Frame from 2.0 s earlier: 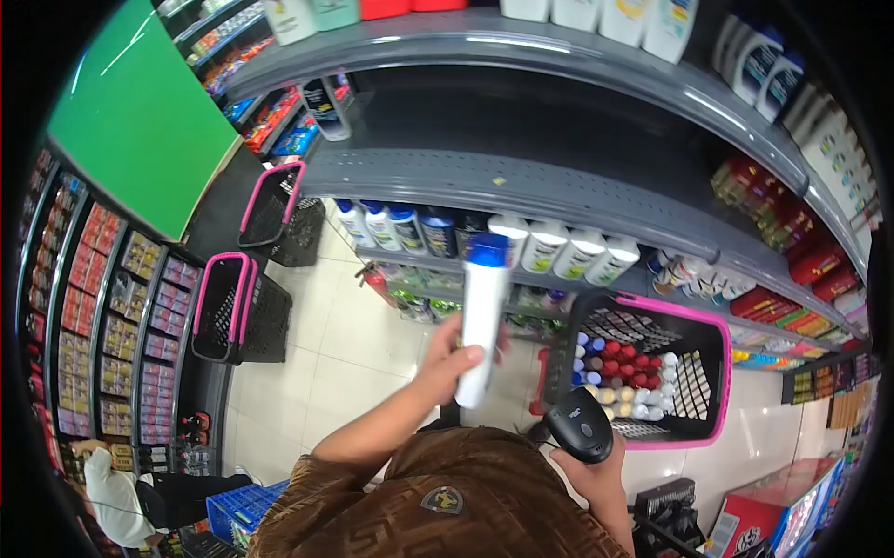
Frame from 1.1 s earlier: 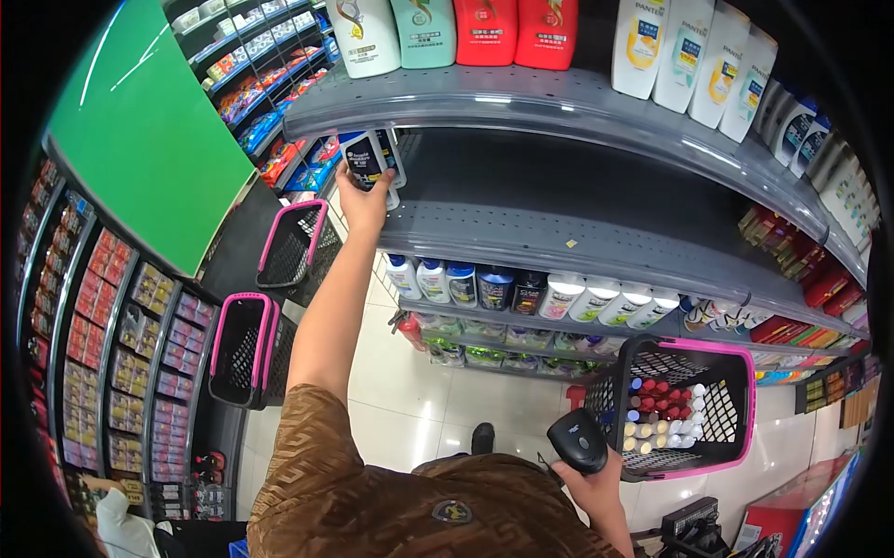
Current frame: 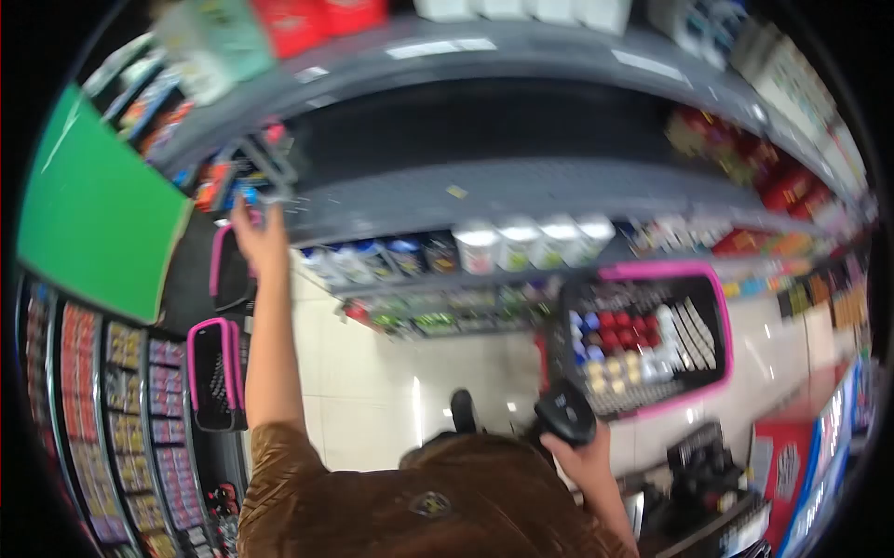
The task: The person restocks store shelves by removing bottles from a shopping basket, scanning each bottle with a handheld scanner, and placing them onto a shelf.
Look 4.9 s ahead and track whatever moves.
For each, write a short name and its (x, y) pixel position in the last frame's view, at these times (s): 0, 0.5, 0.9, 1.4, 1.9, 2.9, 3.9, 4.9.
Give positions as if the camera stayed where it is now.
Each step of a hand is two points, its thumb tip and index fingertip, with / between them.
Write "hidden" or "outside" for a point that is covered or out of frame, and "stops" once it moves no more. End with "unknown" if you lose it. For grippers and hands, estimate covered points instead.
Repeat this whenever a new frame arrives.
black handheld barcode scanner: (566, 416) (699, 407) (713, 407) (720, 386) (726, 384) (668, 421) (721, 408) (716, 398)
blue-capped Head & Shoulders bottle: hidden hidden hidden (609, 363) (657, 352) (645, 374) (698, 374) (695, 358)
left hand: (277, 203)/(246, 196) (618, 366)/(612, 353) (581, 362)/(578, 357) (602, 372)/(602, 355) (641, 331)/(652, 326) (645, 335)/(670, 347) (698, 369)/(691, 349) (692, 393)/(687, 322)
right hand: (542, 438)/(556, 413) (694, 409)/(683, 410) (710, 410)/(699, 411) (715, 392)/(707, 389) (721, 391)/(711, 390) (663, 451)/(665, 415) (695, 429)/(706, 401) (687, 421)/(701, 386)

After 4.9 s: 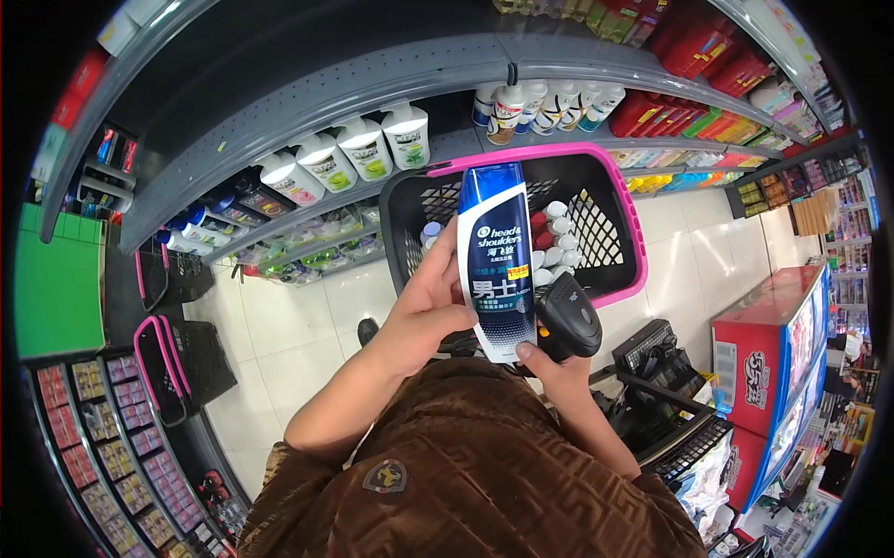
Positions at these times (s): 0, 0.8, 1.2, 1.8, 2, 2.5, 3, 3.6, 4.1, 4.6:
black handheld barcode scanner: (568, 318) (438, 341) (264, 346) (253, 348) (255, 350) (293, 344) (342, 331) (551, 341) (586, 318) (583, 307)
blue-capped Head & Shoulders bottle: (499, 262) (350, 273) (182, 298) (93, 218) stops
left hand: (476, 318)/(468, 213) (359, 345)/(330, 251) (195, 328)/(185, 270) (106, 216)/(86, 222) (106, 211)/(84, 224) (111, 208)/(86, 222) (250, 288)/(244, 276) (467, 270)/(464, 258) (453, 279)/(451, 271) (490, 303)/(461, 302)
right hand: (518, 351)/(539, 300) (397, 365)/(414, 327) (251, 350)/(242, 307) (250, 364)/(246, 339) (251, 366)/(249, 341) (284, 360)/(286, 338) (322, 342)/(328, 321) (523, 338)/(529, 334) (561, 321)/(566, 313) (558, 310)/(563, 303)

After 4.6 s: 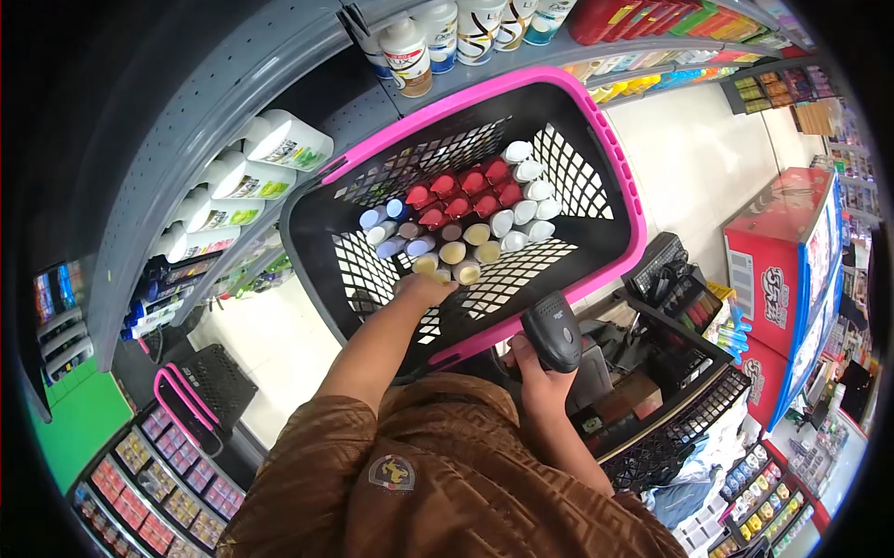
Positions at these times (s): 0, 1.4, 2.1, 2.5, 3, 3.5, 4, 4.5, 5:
black handheld barcode scanner: (552, 332) (545, 349) (422, 462) (420, 483) (403, 469) (311, 460) (274, 461) (264, 454) (282, 455)
white Pantene bottle with grey label: (440, 279) (401, 383) (283, 387) (320, 416) (282, 415) (82, 383) (63, 325) (67, 317) (67, 316)
left hand: (457, 288)/(427, 288) (298, 416)/(320, 422) (216, 381)/(306, 378) (242, 403)/(346, 407) (287, 472)/(304, 394) (81, 370)/(58, 382) (68, 321)/(60, 333) (78, 319)/(71, 317) (80, 320)/(73, 316)
right hand: (518, 341)/(525, 328) (484, 404)/(507, 338) (394, 484)/(412, 445) (389, 506)/(402, 466) (376, 490)/(387, 453) (310, 484)/(300, 440) (273, 480)/(278, 448) (268, 477)/(268, 442) (283, 473)/(286, 443)

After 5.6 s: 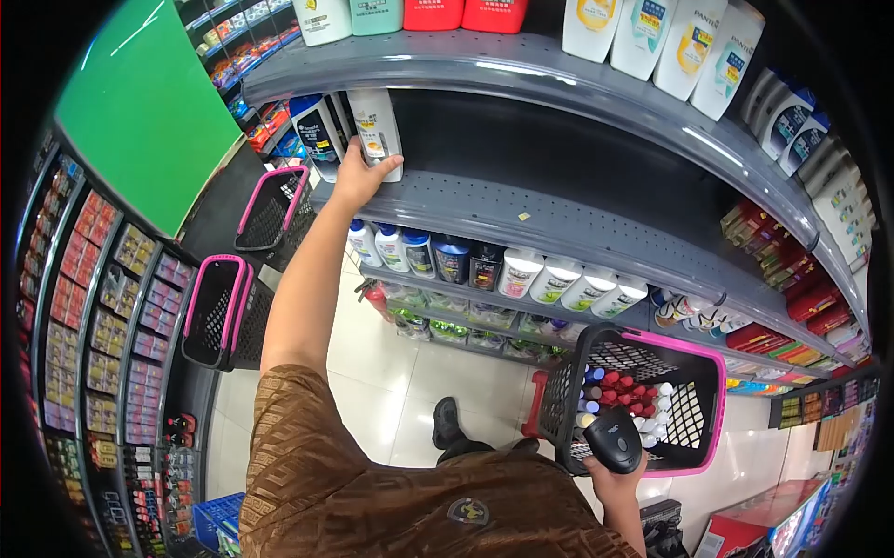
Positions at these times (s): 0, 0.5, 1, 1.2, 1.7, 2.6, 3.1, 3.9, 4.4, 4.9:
black handheld barcode scanner: (613, 441) (602, 444) (591, 441) (597, 438) (597, 436) (588, 440) (585, 442) (606, 439) (626, 443) (634, 449)
white Pantene bottle with grey label: (377, 133) (391, 130) (437, 127) (436, 131) (435, 132) (445, 131) stops
left hand: (398, 160)/(372, 142) (411, 158)/(386, 134) (456, 159)/(433, 132) (455, 162)/(434, 135) (452, 164)/(432, 135) (462, 169)/(444, 144) (467, 167)/(448, 143) (465, 173)/(448, 147) (465, 179)/(451, 156) (462, 168)/(450, 154)
right hand: (581, 458)/(601, 436) (570, 464)/(590, 443) (561, 462)/(582, 438) (564, 460)/(586, 435) (566, 456)/(586, 434) (557, 461)/(578, 436) (553, 466)/(575, 439) (576, 460)/(595, 436) (599, 462)/(614, 441) (606, 468)/(622, 446)

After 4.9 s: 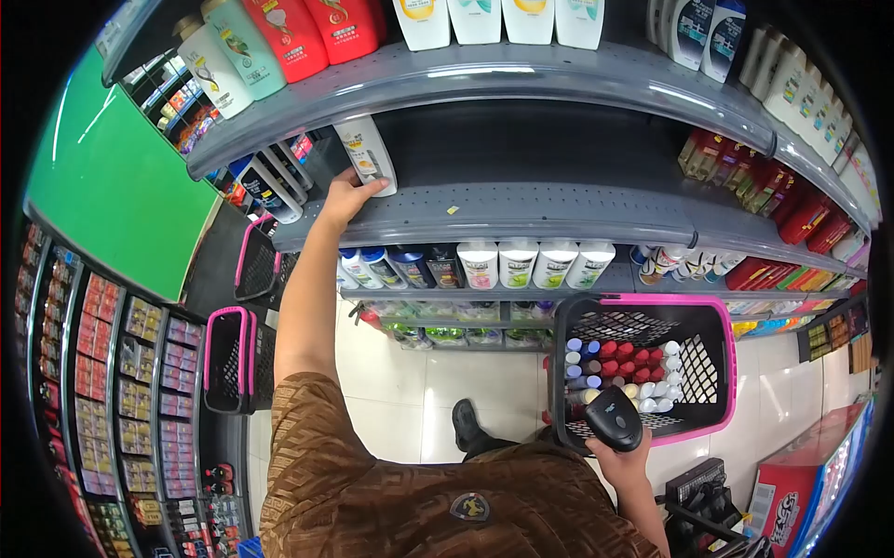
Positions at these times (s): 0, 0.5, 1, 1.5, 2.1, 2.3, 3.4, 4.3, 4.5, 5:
black handheld barcode scanner: (613, 420) (607, 420) (672, 407) (698, 418) (694, 434) (692, 436) (596, 418) (439, 408) (427, 410) (443, 423)
white Pantene bottle with pink label: hidden hidden hidden (609, 414) (609, 414) (606, 417) (528, 353) (416, 344) (417, 349) (365, 331)
left hand: (386, 182)/(378, 172) (384, 183)/(377, 174) (353, 172)/(342, 165) (615, 403)/(615, 390) (613, 415)/(622, 409) (608, 413)/(615, 407) (524, 299)/(555, 332) (396, 303)/(469, 330) (396, 305)/(471, 336) (337, 319)/(405, 301)
right hand: (584, 444)/(600, 418) (579, 444)/(593, 421) (644, 422)/(660, 401) (690, 419)/(684, 414) (690, 436)/(678, 433) (688, 439)/(675, 436) (569, 425)/(581, 407) (408, 431)/(441, 401) (396, 433)/(427, 405) (411, 448)/(443, 414)

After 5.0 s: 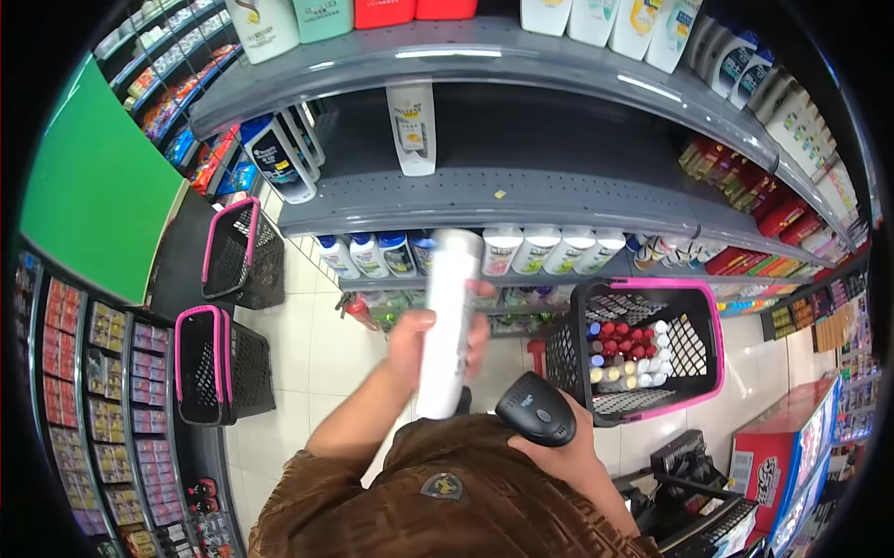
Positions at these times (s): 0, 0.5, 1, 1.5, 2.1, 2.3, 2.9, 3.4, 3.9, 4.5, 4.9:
black handheld barcode scanner: (535, 410) (550, 409) (542, 401) (538, 393) (553, 405) (563, 408) (672, 421) (699, 418) (707, 399) (577, 396) (510, 403)
white Pantene bottle with pink label: (448, 324) (345, 146) (373, 133) stops
white Pantene bottle with pink label: (596, 375) (596, 375) (596, 375) (596, 375) (596, 375) (596, 375) (596, 375) (596, 373) (662, 343) (492, 330) (447, 332)
left hand: (430, 311)/(491, 287) (367, 151)/(340, 131) (388, 138)/(372, 123) (391, 140)/(373, 125) (383, 188)/(344, 164) (486, 291)/(483, 278) (615, 382)/(614, 368) (597, 375)/(596, 370) (645, 344)/(650, 315) (477, 286)/(515, 323) (437, 293)/(466, 325)
right hand: (505, 443)/(532, 401) (522, 440)/(543, 405) (515, 430)/(533, 402) (510, 424)/(527, 398) (523, 430)/(543, 401) (540, 432)/(562, 407) (660, 431)/(664, 419) (689, 423)/(690, 417) (697, 402)/(691, 395) (545, 424)/(560, 393) (479, 439)/(502, 393)

